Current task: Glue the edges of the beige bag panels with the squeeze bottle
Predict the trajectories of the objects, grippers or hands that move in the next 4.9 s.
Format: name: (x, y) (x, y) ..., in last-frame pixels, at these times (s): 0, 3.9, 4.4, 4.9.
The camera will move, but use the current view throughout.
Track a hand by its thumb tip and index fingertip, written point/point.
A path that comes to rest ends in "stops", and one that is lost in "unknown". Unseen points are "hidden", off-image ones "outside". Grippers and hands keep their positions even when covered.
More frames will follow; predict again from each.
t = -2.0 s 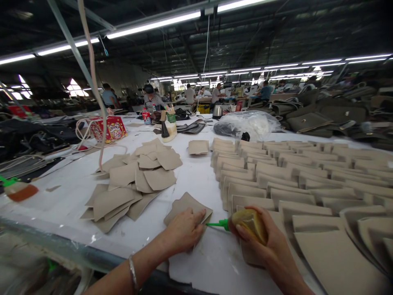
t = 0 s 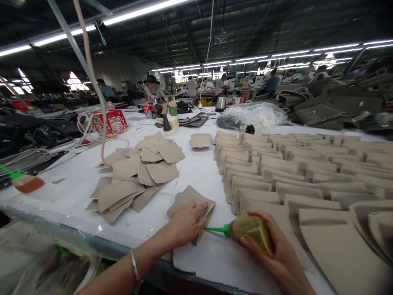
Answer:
beige bag panel: (191, 210) (202, 140) stops
beige bag panel: (163, 172) (158, 164) (171, 183) (190, 209)
left hand: (204, 217)/(208, 204) (176, 164)/(172, 159) unknown

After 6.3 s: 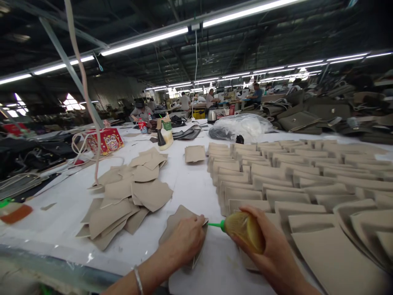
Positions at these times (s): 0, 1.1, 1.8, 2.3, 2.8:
glue squeeze bottle with green nozzle: (243, 229) (240, 224) (240, 229) (239, 241) (234, 254)
right hand: (237, 231)/(241, 212) (232, 223)/(237, 209) (232, 228)/(238, 214) (232, 242)/(237, 225) (231, 248)/(234, 230)

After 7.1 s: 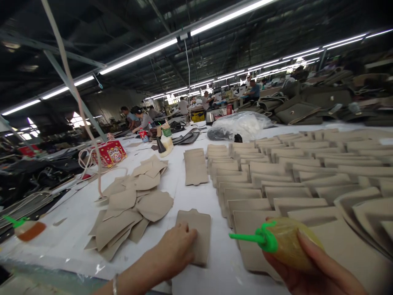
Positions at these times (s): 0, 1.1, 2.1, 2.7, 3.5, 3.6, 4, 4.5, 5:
glue squeeze bottle with green nozzle: (290, 244) (291, 244) (225, 217) (226, 218) (230, 225) (232, 219) (232, 228) (231, 243) (229, 244)
beige bag panel: (193, 236) (187, 226) (180, 229) (180, 230) (181, 231) stops
left hand: (191, 254)/(195, 241) (191, 247)/(194, 240) (194, 230)/(205, 220) (197, 231)/(204, 224) (196, 231)/(204, 219) (195, 232)/(204, 219) (194, 233)/(203, 221) stops
right hand: (294, 233)/(286, 225) (297, 233)/(281, 224) (220, 219)/(223, 202) (219, 218)/(221, 204) (224, 221)/(228, 208) (225, 220)/(231, 207) (225, 232)/(230, 217) (225, 243)/(229, 223) (223, 243)/(229, 224)

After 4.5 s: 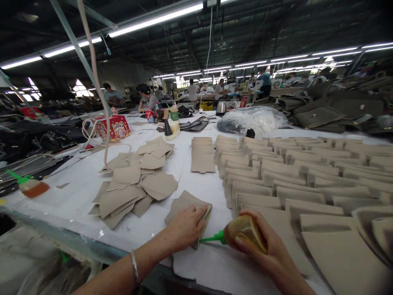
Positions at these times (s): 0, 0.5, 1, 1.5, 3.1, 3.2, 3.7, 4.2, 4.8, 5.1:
glue squeeze bottle with green nozzle: (244, 235) (242, 236) (246, 210) (247, 215) hidden hidden hidden (320, 246) (314, 247) (281, 231)
beige bag panel: (189, 216) (188, 216) (187, 215) (188, 215) (204, 166) stops
beige bag panel: (160, 185) (160, 185) (160, 185) (160, 185) (157, 184) (156, 184) (153, 185) (201, 226) (191, 210) (192, 213)
left hand: (203, 219)/(209, 208) (203, 220)/(208, 208) (203, 218)/(208, 209) (202, 217)/(209, 210) (187, 185)/(183, 178) (179, 188)/(175, 179) (177, 187)/(174, 185) (212, 221)/(209, 215) (197, 229)/(201, 226) (200, 213)/(210, 211)
right hand: (239, 234)/(242, 215) (237, 233)/(242, 216) (240, 210)/(246, 197) (240, 213)/(246, 201) unknown

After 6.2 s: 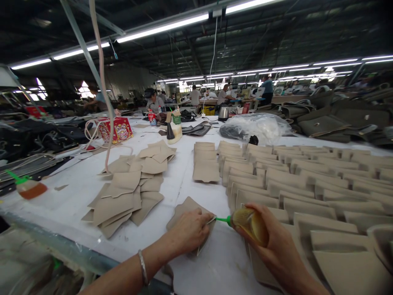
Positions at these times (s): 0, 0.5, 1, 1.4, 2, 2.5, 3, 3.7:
glue squeeze bottle with green nozzle: (249, 225) (254, 227) (256, 225) (256, 234) (255, 247) (251, 255) (251, 250) (254, 231)
right hand: (241, 223)/(246, 208) (247, 224)/(251, 210) (248, 225)/(253, 211) (249, 234)/(253, 218) (248, 250)/(251, 230) (247, 252)/(250, 232) (245, 250)/(249, 231) (248, 230)/(252, 215)

